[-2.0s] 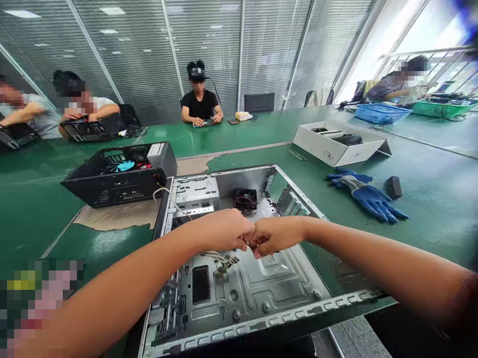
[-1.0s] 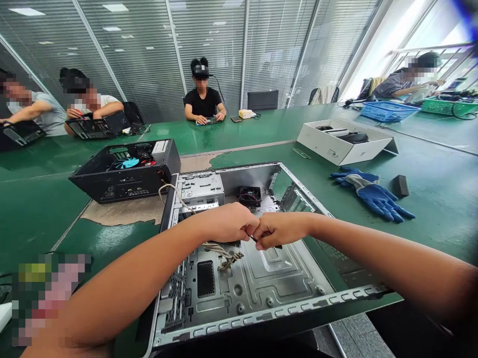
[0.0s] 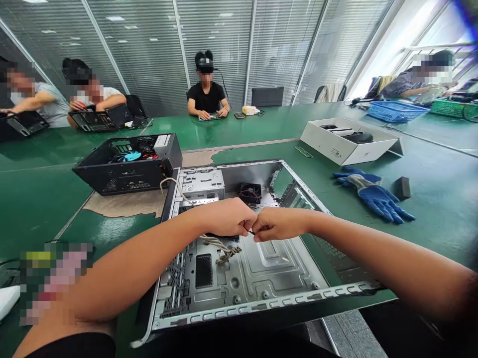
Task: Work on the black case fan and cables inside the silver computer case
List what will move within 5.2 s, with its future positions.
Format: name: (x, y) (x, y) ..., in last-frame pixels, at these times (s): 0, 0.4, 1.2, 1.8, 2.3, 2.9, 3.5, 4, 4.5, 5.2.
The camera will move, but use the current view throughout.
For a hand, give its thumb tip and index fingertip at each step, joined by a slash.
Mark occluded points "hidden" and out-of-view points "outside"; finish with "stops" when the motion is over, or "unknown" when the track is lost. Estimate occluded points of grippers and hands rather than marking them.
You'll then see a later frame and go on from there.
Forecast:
thin black cable: (251, 232) (252, 230) (252, 223) (254, 223) (257, 227) (253, 224) (253, 223) (253, 220) stops
left hand: (244, 234)/(243, 234) (245, 234)/(244, 233) (246, 223)/(244, 225) (248, 223)/(245, 225) (251, 223)/(248, 226) (246, 225)/(248, 223) (246, 220)/(244, 222) (244, 217)/(241, 219) (236, 213)/(241, 217) (235, 213)/(238, 218)
right hand: (257, 241)/(272, 236) (257, 237)/(271, 237) (255, 231)/(269, 236) (263, 227)/(262, 240) (260, 236)/(270, 238) (259, 233)/(269, 235) (258, 230)/(267, 233) (257, 227)/(266, 229) (255, 224)/(263, 227) (254, 223)/(261, 225)

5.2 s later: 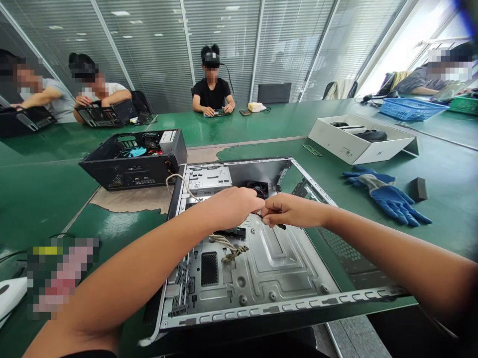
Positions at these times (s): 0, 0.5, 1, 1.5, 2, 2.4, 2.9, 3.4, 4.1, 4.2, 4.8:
left hand: (244, 211)/(248, 216) (244, 204)/(248, 207) (247, 206)/(245, 210) (248, 209)/(245, 213) (248, 213)/(245, 217) (249, 214)/(248, 216) (249, 216)/(248, 216) (253, 212)/(249, 217) (256, 208)/(253, 210) stops

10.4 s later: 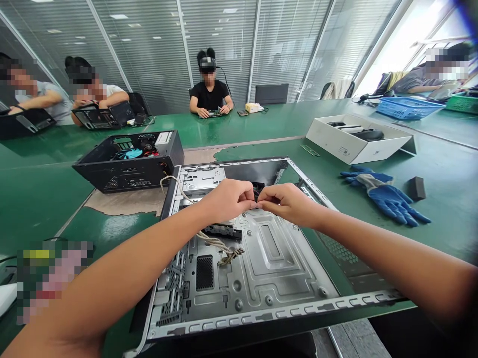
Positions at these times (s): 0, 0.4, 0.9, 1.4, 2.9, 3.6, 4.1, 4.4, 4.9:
left hand: (253, 205)/(250, 206) (250, 201)/(248, 205) (250, 207)/(249, 208) (253, 206)/(248, 211) (251, 210)/(250, 212) (250, 211)/(248, 215) (251, 209)/(247, 212) (253, 207)/(247, 210) (254, 203)/(251, 207)
right hand: (258, 204)/(264, 210) (257, 206)/(264, 211) (258, 207)/(263, 214) (259, 209)/(264, 213) (260, 218)/(263, 220) (260, 217)/(264, 219) (258, 215)/(263, 217) (258, 210)/(263, 213) (258, 209)/(264, 213)

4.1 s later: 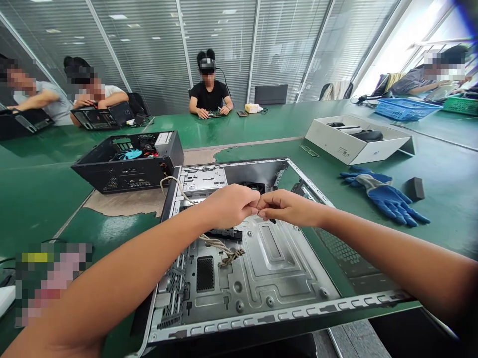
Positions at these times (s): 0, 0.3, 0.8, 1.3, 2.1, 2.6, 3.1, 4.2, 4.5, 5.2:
left hand: (253, 210)/(248, 213) (254, 208)/(248, 211) (256, 204)/(253, 208) (256, 205)/(251, 211) (258, 207)/(253, 211) (256, 208)/(255, 211) (259, 216)/(256, 212) (259, 216)/(256, 213) (260, 225)/(256, 215) (257, 213)/(255, 210)

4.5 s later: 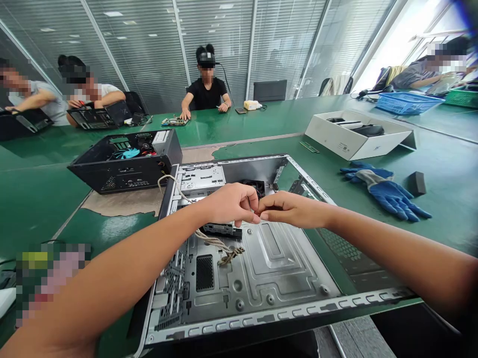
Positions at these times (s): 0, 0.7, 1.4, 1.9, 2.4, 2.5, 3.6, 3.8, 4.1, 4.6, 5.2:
thin black cable: (259, 216) (258, 206) (261, 202) (260, 204) (267, 211) (265, 211) (265, 204) (262, 208) stops
left hand: (259, 223)/(255, 213) (256, 211)/(253, 208) (258, 204)/(252, 206) (255, 203)/(252, 207) (260, 208)/(253, 210) (260, 208)/(252, 211) (260, 206)/(253, 209) (261, 213)/(254, 212) (261, 207)/(252, 211) (262, 207)/(255, 209) (256, 207)/(255, 210)
right hand: (259, 218)/(263, 224) (261, 208)/(269, 212) (262, 207)/(269, 210) (262, 207)/(269, 210) (261, 212)/(269, 217) (261, 213)/(270, 217) (260, 207)/(268, 213) (261, 209)/(264, 215) (260, 207)/(270, 213) stops

